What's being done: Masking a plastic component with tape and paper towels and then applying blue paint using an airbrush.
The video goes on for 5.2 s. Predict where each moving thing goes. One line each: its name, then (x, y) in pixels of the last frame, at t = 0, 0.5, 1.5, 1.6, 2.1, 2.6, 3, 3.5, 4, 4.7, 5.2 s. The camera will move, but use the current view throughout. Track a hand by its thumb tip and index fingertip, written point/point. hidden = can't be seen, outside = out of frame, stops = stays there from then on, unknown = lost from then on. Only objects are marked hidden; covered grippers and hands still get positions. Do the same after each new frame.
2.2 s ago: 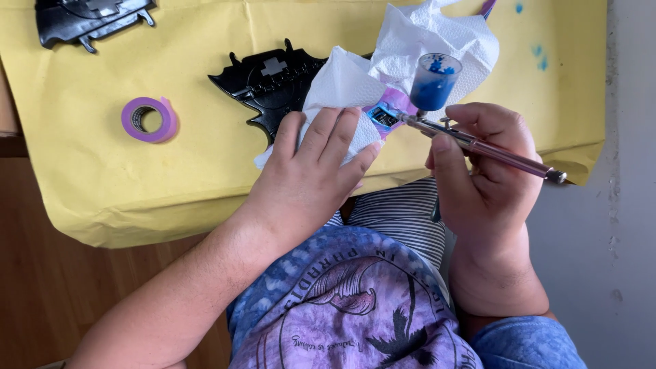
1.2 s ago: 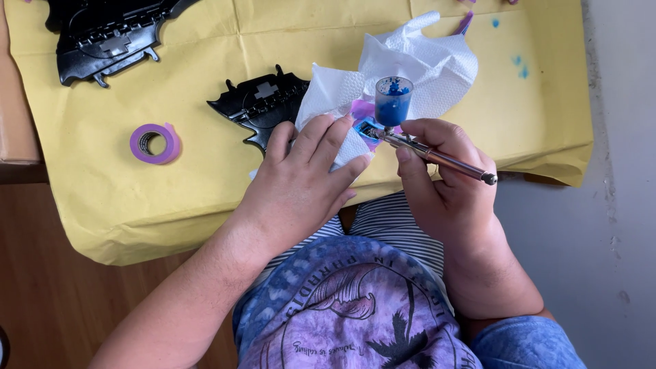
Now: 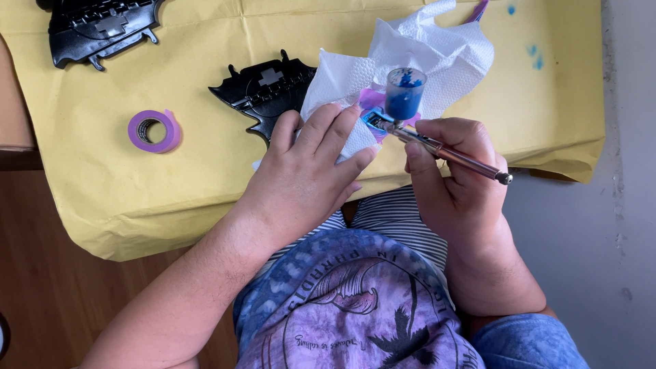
airbrush with blue paint cup: (427, 145) (430, 143) (484, 137) (483, 146) (488, 150) (502, 130) (532, 132) (531, 121) (528, 145) (531, 125) (511, 121)
white paper towel: (334, 92) (333, 93) (350, 107) (358, 114) (331, 118) (384, 135) (362, 112) (355, 146) (357, 166) (316, 75) (367, 63)
white paper towel with purple taped edge: (430, 55) (430, 55) (430, 55) (430, 55) (430, 55) (430, 55) (430, 55) (430, 55) (430, 55) (430, 55) (459, 59)
left hand: (356, 179)/(370, 145) (358, 178)/(371, 145) (379, 204)/(357, 170) (363, 190)/(343, 158) (309, 90)/(255, 3) (354, 144)/(354, 137) (360, 162)/(355, 167) (371, 174)/(381, 167) (365, 192)/(379, 174) (273, 41)/(249, 2) (399, 146)/(355, 93)
right hand: (417, 144)/(424, 130) (419, 142)/(428, 131) (479, 142)/(492, 129) (479, 152)/(487, 140) (482, 158)/(493, 144) (501, 137)/(521, 133) (536, 142)/(551, 127) (517, 128)/(529, 127) (521, 119)/(521, 108) (527, 125)/(545, 112) (490, 121)/(525, 95)

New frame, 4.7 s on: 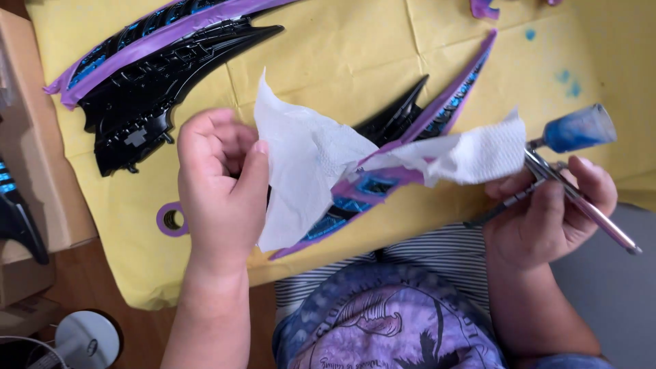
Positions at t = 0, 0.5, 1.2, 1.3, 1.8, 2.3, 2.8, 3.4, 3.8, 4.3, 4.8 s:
airbrush with blue paint cup: (560, 181) (515, 201) (483, 141) (484, 139) (478, 133) (481, 137) (497, 222) (427, 229) stops
white paper towel: (302, 164) (328, 181) (314, 192) (308, 181) (310, 165) (303, 155) (294, 159) (295, 158) (294, 161) stops
white paper towel with purple taped edge: (451, 159) (446, 141) (413, 134) (409, 131) (401, 131) (401, 128) (416, 115) stops
left hand: (257, 144)/(231, 117) (369, 259)/(327, 199) (295, 237)/(317, 241) (288, 229)/(306, 227) (330, 196)/(349, 203) (352, 215)/(360, 183) (370, 205)/(357, 184) (355, 200)/(350, 187) (347, 194)/(343, 197) (337, 193)/(339, 203) (337, 192)/(337, 206)
right hand: (555, 181)/(576, 167) (494, 196)/(524, 178) (471, 139)/(480, 111) (470, 137)/(480, 111) (468, 132)/(476, 107) (470, 136)/(479, 109) (492, 231)/(509, 203) (419, 232)/(422, 210) (415, 225)/(417, 206) (412, 225)/(417, 213) (413, 226)/(418, 216)

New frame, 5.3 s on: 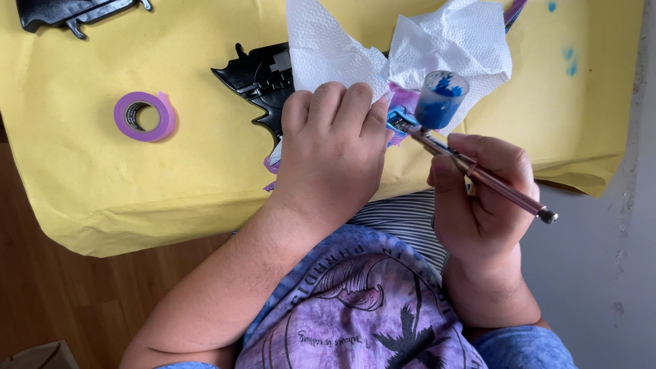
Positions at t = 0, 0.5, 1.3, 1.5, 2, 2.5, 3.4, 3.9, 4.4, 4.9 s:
airbrush with blue paint cup: (459, 160) (459, 160) (464, 162) (461, 163) (464, 162) (464, 160) (476, 168) stops
right hand: (445, 158)/(459, 145) (446, 159)/(459, 148) (453, 157)/(466, 149) (450, 162)/(463, 151) (454, 160)/(467, 151) (454, 157)/(467, 149) (465, 165)/(477, 151) (465, 164)/(479, 156) stops

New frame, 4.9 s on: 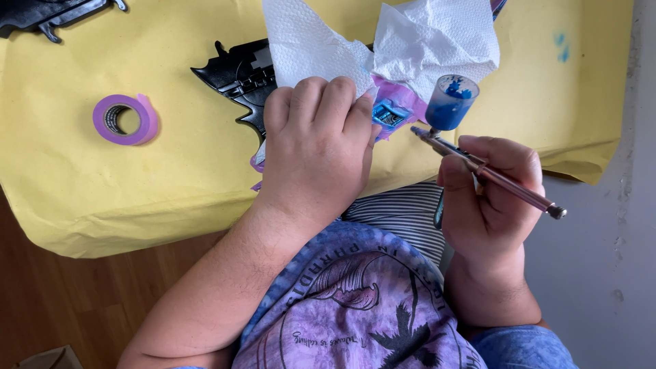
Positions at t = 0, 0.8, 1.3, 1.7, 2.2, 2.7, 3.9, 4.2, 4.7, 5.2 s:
airbrush with blue paint cup: (467, 159) (458, 163) (465, 158) (460, 161) (466, 158) (458, 161) (454, 148) (454, 150) (447, 147) (447, 148)
left hand: (367, 101)/(359, 109) (366, 102)/(357, 110) (368, 102)/(359, 110) (365, 103)/(357, 110) (368, 101)/(357, 111) (363, 116)/(358, 119) (355, 117)/(353, 112) (355, 115)/(353, 111) (353, 117)/(352, 112) (342, 133)/(362, 99)
right hand: (456, 157)/(470, 148) (449, 163)/(463, 152) (455, 156)/(469, 148) (452, 160)/(464, 151) (456, 158)/(471, 149) (448, 159)/(458, 139) (441, 148)/(456, 132) (443, 149)/(458, 135) (435, 147)/(448, 133) (435, 146)/(447, 134)

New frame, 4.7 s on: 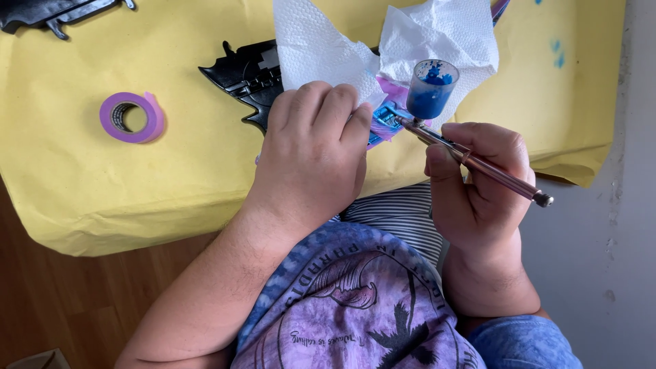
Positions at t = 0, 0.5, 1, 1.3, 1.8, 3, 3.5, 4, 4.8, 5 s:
airbrush with blue paint cup: (451, 149) (451, 149) (446, 151) (446, 150) (441, 150) (461, 134) (446, 125) (463, 145) (447, 173) (446, 170)
white paper towel: (319, 57) (319, 55) (320, 54) (320, 54) (319, 54) (318, 39) (319, 36) (317, 37) (310, 44) (310, 45)
left hand: (361, 118)/(360, 114) (349, 134)/(370, 100) (346, 136)/(371, 101) (350, 138)/(370, 101) (349, 137)/(369, 100) (367, 112)/(354, 123) (364, 117)/(358, 119) (363, 116)/(367, 111) (365, 118)/(343, 128) (364, 117)/(343, 128)
right hand: (440, 148)/(452, 134) (439, 147)/(452, 135) (435, 150)/(446, 139) (435, 149)/(448, 135) (430, 150)/(442, 137) (450, 137)/(458, 119) (437, 128)/(447, 114) (450, 147)/(461, 132) (437, 173)/(459, 162) (435, 171)/(456, 159)

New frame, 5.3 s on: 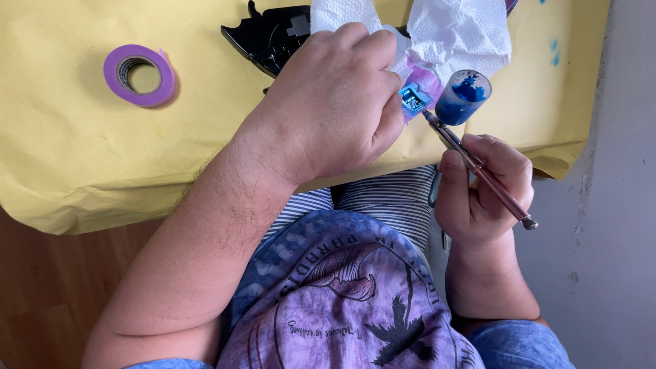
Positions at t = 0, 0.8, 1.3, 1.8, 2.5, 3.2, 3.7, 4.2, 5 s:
airbrush with blue paint cup: (463, 154) (590, 113) (566, 113) (556, 114) (542, 114) (552, 114) (537, 121) (515, 138) (520, 109)
white paper towel: (346, 16) (412, 25) (416, 43) (407, 43) (404, 46) (393, 29) (383, 23) (371, 27) (383, 36)
left hand: (399, 99)/(372, 110) (417, 80)/(430, 74) (404, 130)/(399, 85) (399, 113)/(378, 38) (342, 73)/(340, 90) (367, 81)/(354, 79) (351, 86)/(346, 88) (360, 93)/(338, 95) (374, 93)/(361, 99)
right hand: (455, 154)/(475, 145) (592, 114)/(615, 109) (566, 119)/(590, 110) (554, 119)/(574, 107) (539, 118)/(564, 106) (550, 120)/(571, 109) (542, 132)/(557, 118) (535, 148)/(499, 162) (517, 115)/(505, 93)

